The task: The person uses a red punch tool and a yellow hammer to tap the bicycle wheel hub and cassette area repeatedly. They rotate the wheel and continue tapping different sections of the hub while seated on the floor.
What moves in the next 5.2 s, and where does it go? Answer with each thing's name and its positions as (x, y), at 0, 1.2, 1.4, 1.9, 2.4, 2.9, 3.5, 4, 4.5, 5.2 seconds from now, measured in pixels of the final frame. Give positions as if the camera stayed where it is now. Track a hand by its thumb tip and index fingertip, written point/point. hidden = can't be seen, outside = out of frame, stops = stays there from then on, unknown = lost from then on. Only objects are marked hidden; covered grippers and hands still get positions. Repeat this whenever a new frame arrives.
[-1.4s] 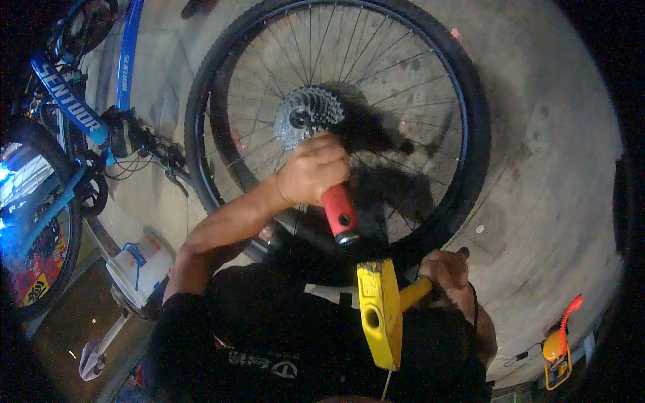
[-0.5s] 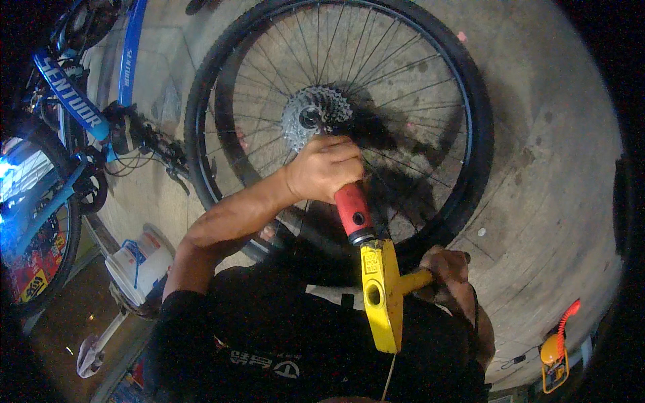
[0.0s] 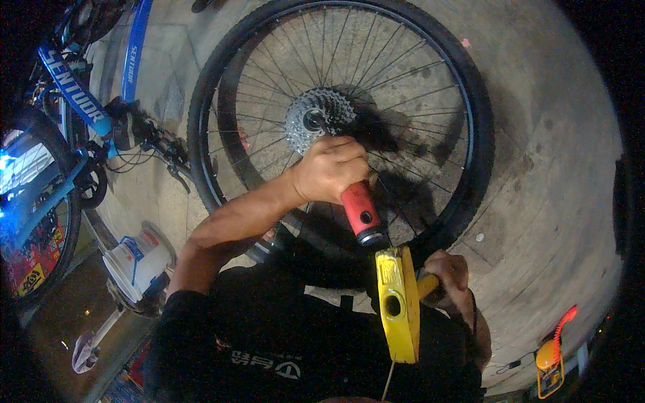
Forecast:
red-handled screwdriver (punch tool): (352, 192) (350, 193) (349, 193) (351, 192) (348, 193) (354, 187) (352, 182) (366, 189) (371, 181) (369, 183)
yellow hammer: (415, 293) (426, 294) (422, 289) (413, 318) (415, 310) (410, 286) (429, 310) (440, 294) (453, 278) (453, 290)
left hand: (364, 183)/(353, 175) (364, 186)/(352, 176) (360, 188)/(350, 178) (362, 185)/(353, 177) (358, 183)/(351, 176) (366, 180)/(358, 172) (365, 176)/(356, 166) (379, 177)/(382, 162) (379, 185)/(368, 168) (377, 181)/(365, 168)
right hand: (410, 295)/(420, 271) (427, 283)/(427, 274) (423, 282)/(423, 273) (420, 291)/(420, 281) (420, 284)/(422, 278) (429, 273)/(430, 269) (425, 291)/(430, 279) (424, 286)/(435, 272) (434, 282)/(440, 266) (438, 279)/(441, 265)

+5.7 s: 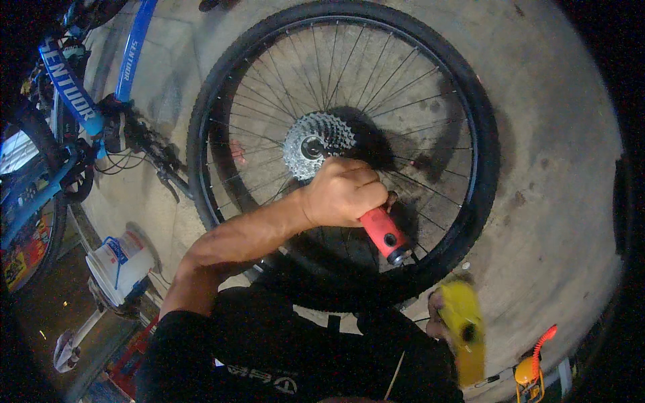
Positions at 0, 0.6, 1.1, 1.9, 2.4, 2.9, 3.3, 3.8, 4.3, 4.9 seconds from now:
red-handled screwdriver (punch tool): (371, 215) (378, 207) (381, 192) (389, 214) (398, 172) (396, 179) (387, 274) (354, 263) (427, 180) (351, 208)
yellow hammer: (459, 327) (444, 303) (516, 297) (514, 272) (506, 265) (521, 268) (522, 276) (477, 283) (456, 290) (456, 290)
bicycle wheel with cassette: (328, 148) (328, 148) (328, 148) (328, 148) (328, 148) (328, 148) (328, 148) (328, 148) (328, 148) (359, 145)
left hand: (381, 207)/(366, 199) (383, 206)/(371, 193) (390, 190)/(378, 181) (393, 208)/(386, 194) (394, 177)/(385, 156) (392, 191)/(392, 159) (384, 268)/(389, 247) (343, 279)/(359, 246) (312, 234)/(294, 178) (228, 202)/(223, 198)
right hand: (430, 307)/(433, 295) (439, 309)/(440, 298) (496, 319)/(487, 284) (487, 292)/(483, 274) (481, 295)/(478, 273) (496, 299)/(493, 273) (515, 275)/(512, 276) (491, 283)/(502, 285) (455, 193)/(447, 147) (348, 214)/(333, 193)

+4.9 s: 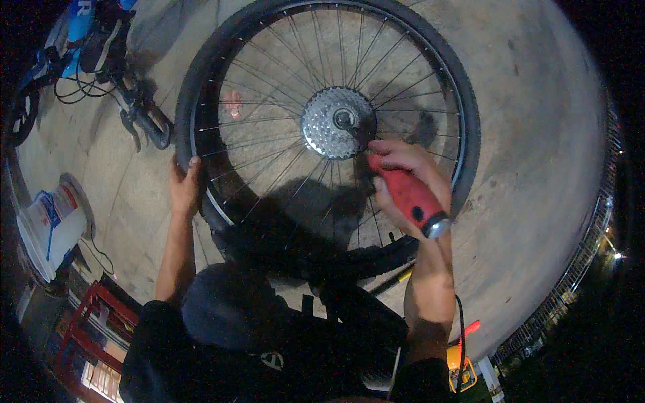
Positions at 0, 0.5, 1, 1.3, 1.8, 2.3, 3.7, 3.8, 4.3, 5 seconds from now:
red-handled screwdriver (punch tool): (390, 174) (333, 186) (322, 197) (338, 203) (299, 182) (280, 160) (327, 218) (331, 211) (318, 201) (309, 194)
bicycle wheel with cassette: (337, 125) (335, 125) (332, 128) (328, 126) (326, 126) (327, 126) (324, 118) (323, 117) (318, 122) (316, 121)
left hand: (194, 156)/(183, 152) (191, 158)/(178, 152) (187, 153)/(174, 146) (191, 156)/(178, 150) (186, 158)/(176, 154) (188, 159)/(174, 154) (162, 82)/(167, 88) (161, 85)/(166, 90) (159, 88)/(166, 98) (162, 88)/(167, 96)
right hand: (378, 179)/(384, 158) (333, 191)/(327, 170) (319, 195)/(320, 192) (339, 195)/(332, 190) (287, 210)/(298, 166) (265, 164)/(290, 149) (337, 188)/(323, 180) (351, 174)/(333, 174) (335, 160)/(322, 162) (328, 157)/(316, 159)

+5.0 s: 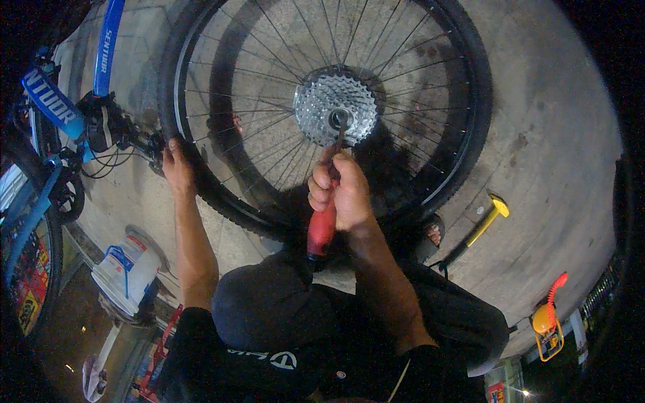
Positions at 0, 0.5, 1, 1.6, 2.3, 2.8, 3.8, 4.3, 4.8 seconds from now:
red-handled screwdriver (punch tool): (328, 196) (312, 194) (322, 193) (319, 193) (349, 189) (364, 191) (461, 173) (500, 182) (513, 175)
bicycle wheel with cassette: (334, 108) (334, 109) (334, 107) (334, 105) (331, 104) (327, 103) (328, 96) (329, 100) (334, 99)
left hand: (171, 139)/(182, 141) (174, 140)/(180, 143) (181, 138)/(180, 145) (182, 138)/(179, 146) (180, 139)/(177, 144) (179, 138)/(175, 143) (185, 130)/(179, 138) (188, 130)/(179, 140) (199, 131)/(190, 139)
right hand: (336, 152)/(324, 158) (328, 149)/(316, 156) (333, 149)/(322, 157) (328, 147)/(320, 158) (347, 147)/(331, 153) (344, 140)/(330, 152) (433, 111)/(432, 106) (494, 157)/(506, 144) (505, 155)/(512, 141)

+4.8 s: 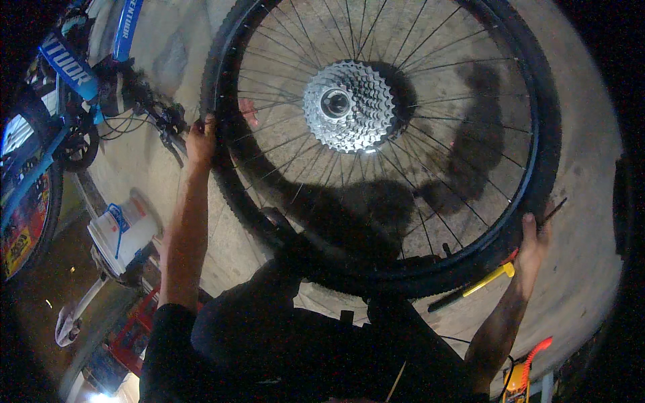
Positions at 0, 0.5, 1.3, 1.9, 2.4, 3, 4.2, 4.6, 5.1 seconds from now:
red-handled screwdriver (punch tool): (532, 237) (532, 239) (448, 243) (371, 234) (480, 174) (444, 147) (427, 184) (413, 173) (413, 191)
left hand: (211, 115)/(204, 120) (297, 144)/(287, 111) (384, 284)/(404, 224) (360, 263)/(365, 206) (324, 190)/(314, 148) (320, 121)/(319, 105) (320, 165)/(305, 136) (316, 179)/(321, 148) (418, 211)/(433, 197)
right hand: (529, 213)/(541, 197) (531, 214)/(544, 200) (512, 223)/(484, 218) (378, 249)/(365, 216) (502, 211)/(539, 164) (468, 195)/(522, 157) (438, 229)/(486, 213) (420, 217)/(460, 202) (447, 235)/(476, 204)

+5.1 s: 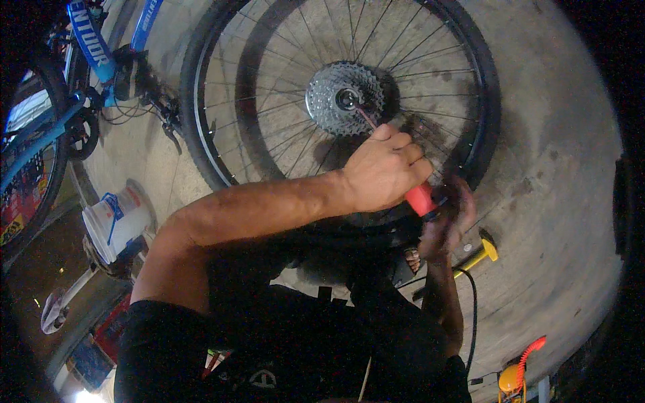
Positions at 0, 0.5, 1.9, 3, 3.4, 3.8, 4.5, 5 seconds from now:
red-handled screwdriver (punch tool): (401, 168) (394, 172) (369, 168) (397, 170) (396, 161) (386, 173) (388, 169) (391, 171)
yellow hammer: (468, 266) (468, 266) (520, 271) (482, 286) (464, 265) (497, 262) (486, 269) (471, 275)
left hand: (407, 188)/(420, 172) (397, 185)/(406, 176) (390, 177)/(391, 161) (409, 163)/(405, 153) (404, 156)/(400, 145) (408, 171)/(398, 160) (401, 171)/(397, 153) (393, 174)/(395, 160)
right hand: (437, 212)/(463, 182) (463, 275)/(469, 280) (518, 281)/(513, 271) (451, 283)/(454, 259) (454, 286)/(460, 263) (475, 286)/(475, 266) (464, 289)/(458, 269) (450, 293)/(449, 278)

